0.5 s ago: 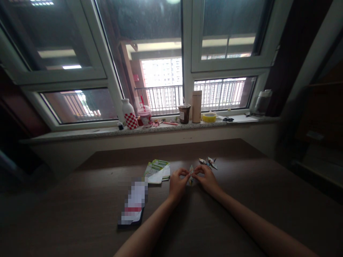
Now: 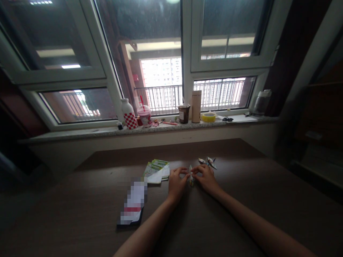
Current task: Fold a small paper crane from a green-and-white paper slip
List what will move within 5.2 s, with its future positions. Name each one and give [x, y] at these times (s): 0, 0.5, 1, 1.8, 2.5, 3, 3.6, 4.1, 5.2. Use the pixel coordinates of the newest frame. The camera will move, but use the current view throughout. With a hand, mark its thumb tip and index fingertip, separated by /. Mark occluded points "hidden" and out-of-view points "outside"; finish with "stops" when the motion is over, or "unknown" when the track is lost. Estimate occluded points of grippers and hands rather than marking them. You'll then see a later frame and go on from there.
left hand: [188, 174]/[187, 171] [188, 176]/[189, 173] [188, 177]/[189, 174] [188, 176]/[188, 177] [190, 178]/[190, 178] [190, 179]/[190, 178] [189, 178]/[190, 176] [190, 179]/[191, 176] [191, 179]/[189, 170]
right hand: [192, 174]/[191, 171] [195, 176]/[191, 175] [192, 177]/[192, 178] [194, 176]/[191, 177] [196, 174]/[193, 176] [193, 176]/[192, 177] stops

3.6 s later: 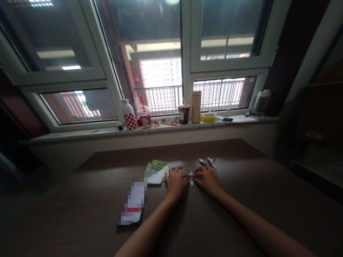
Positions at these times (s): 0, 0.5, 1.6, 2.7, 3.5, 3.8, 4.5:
left hand: [189, 179]/[190, 177] [190, 180]/[192, 176] [191, 180]/[189, 171] [191, 180]/[189, 172] [191, 180]/[190, 175] [191, 180]/[189, 174] [191, 180]/[188, 170]

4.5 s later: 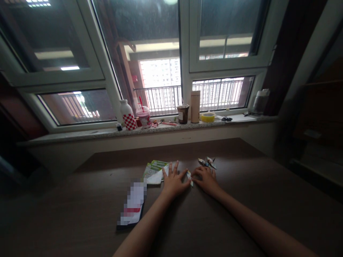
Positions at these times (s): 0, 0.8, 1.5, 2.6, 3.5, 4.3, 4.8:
left hand: [191, 180]/[188, 170] [188, 176]/[187, 170] [188, 176]/[187, 170] [188, 181]/[190, 178] stops
right hand: [193, 178]/[191, 176] [190, 177]/[190, 177] [190, 186]/[190, 177] [195, 179]/[192, 180] [194, 177]/[192, 178] stops

